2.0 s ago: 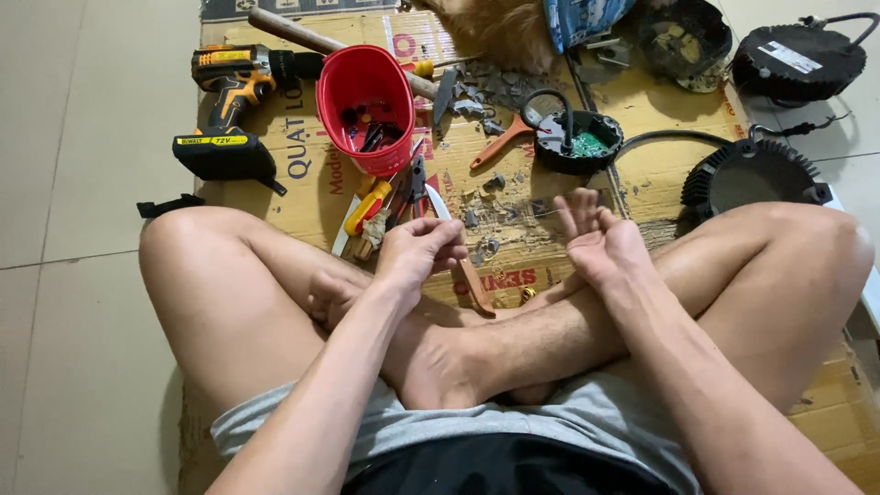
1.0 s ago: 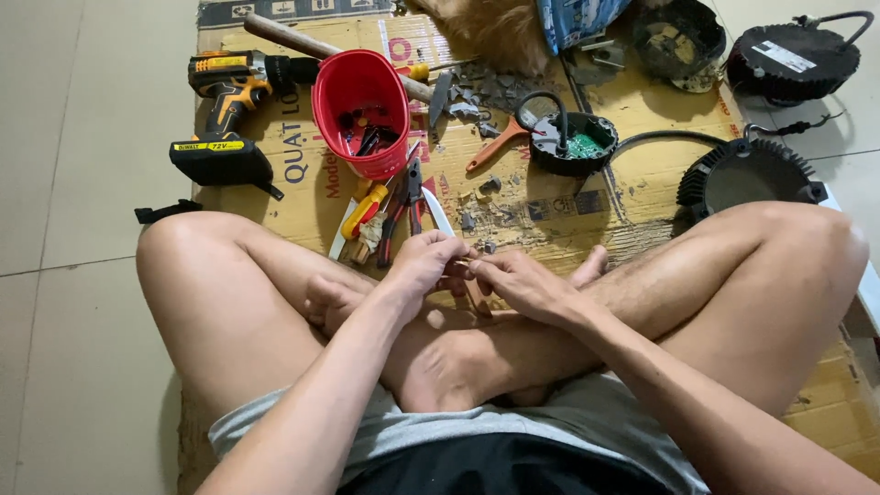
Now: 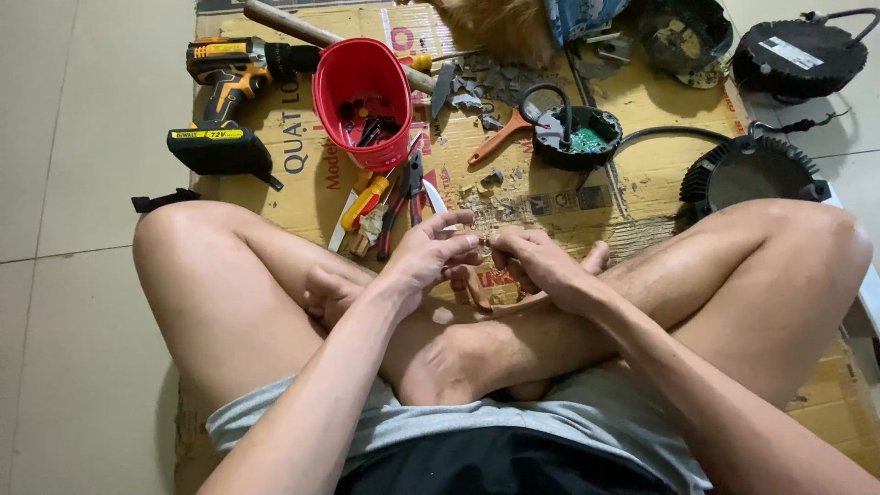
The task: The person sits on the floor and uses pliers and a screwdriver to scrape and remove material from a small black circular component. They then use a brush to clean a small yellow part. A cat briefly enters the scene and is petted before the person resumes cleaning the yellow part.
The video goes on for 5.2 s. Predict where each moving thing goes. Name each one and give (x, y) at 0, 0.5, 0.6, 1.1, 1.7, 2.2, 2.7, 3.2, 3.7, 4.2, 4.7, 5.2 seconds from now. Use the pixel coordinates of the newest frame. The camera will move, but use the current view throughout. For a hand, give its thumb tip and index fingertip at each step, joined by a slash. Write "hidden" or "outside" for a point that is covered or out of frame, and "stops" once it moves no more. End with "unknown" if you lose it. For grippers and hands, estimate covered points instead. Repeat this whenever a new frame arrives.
small yellow part: (526, 290) (526, 290) (526, 290) (507, 237) (503, 248) (484, 236) (483, 243) (489, 254) (484, 244) (472, 237) (491, 244) (492, 245)
left hand: (475, 242)/(468, 216) (484, 260)/(478, 253) (483, 273)/(478, 254) (497, 259)/(485, 224) (502, 250)/(500, 236) (491, 248)/(484, 225) (489, 259)/(483, 232) (493, 273)/(492, 246) (487, 249)/(484, 234) (474, 240)/(473, 229) (491, 240)/(485, 245) (489, 246)/(493, 262)
right hand: (497, 242)/(503, 265) (537, 203)/(541, 224) (508, 236)/(524, 239) (523, 205)/(517, 231) (519, 209)/(513, 237) (504, 234)/(502, 226) (490, 240)/(493, 250) (495, 246)/(500, 257) (501, 244)/(521, 246) (514, 218)/(514, 222) (488, 248)/(494, 259) (489, 254)/(493, 275)

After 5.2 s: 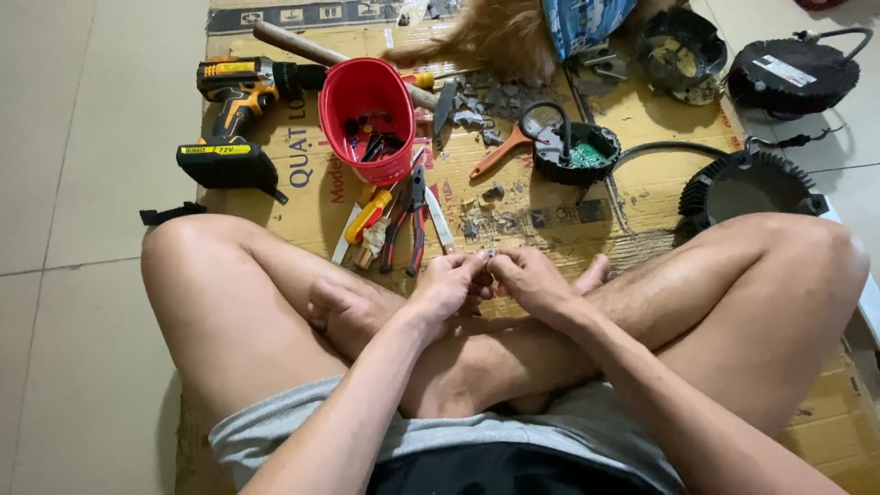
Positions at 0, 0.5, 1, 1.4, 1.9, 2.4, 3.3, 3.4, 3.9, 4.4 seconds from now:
small yellow part: (490, 254) (488, 250) (477, 249) (479, 254) (486, 259) (483, 253) (467, 257) (474, 257) (493, 263) hidden
left hand: (487, 255)/(491, 271) (484, 247)/(486, 245) (484, 262)/(477, 241) (484, 270)/(483, 243) (481, 276)/(488, 255) (486, 265)/(482, 249) (464, 252)/(467, 248) (471, 262)/(473, 252) (477, 263)/(477, 257) (496, 257)/(490, 261)
right hand: (487, 263)/(491, 283) (498, 244)/(495, 265) (501, 245)/(503, 236) (489, 258)/(486, 256) (486, 266)/(498, 270) (498, 252)/(499, 253) (508, 245)/(531, 220) (514, 254)/(534, 230) (519, 257)/(530, 244) (496, 266)/(492, 248)

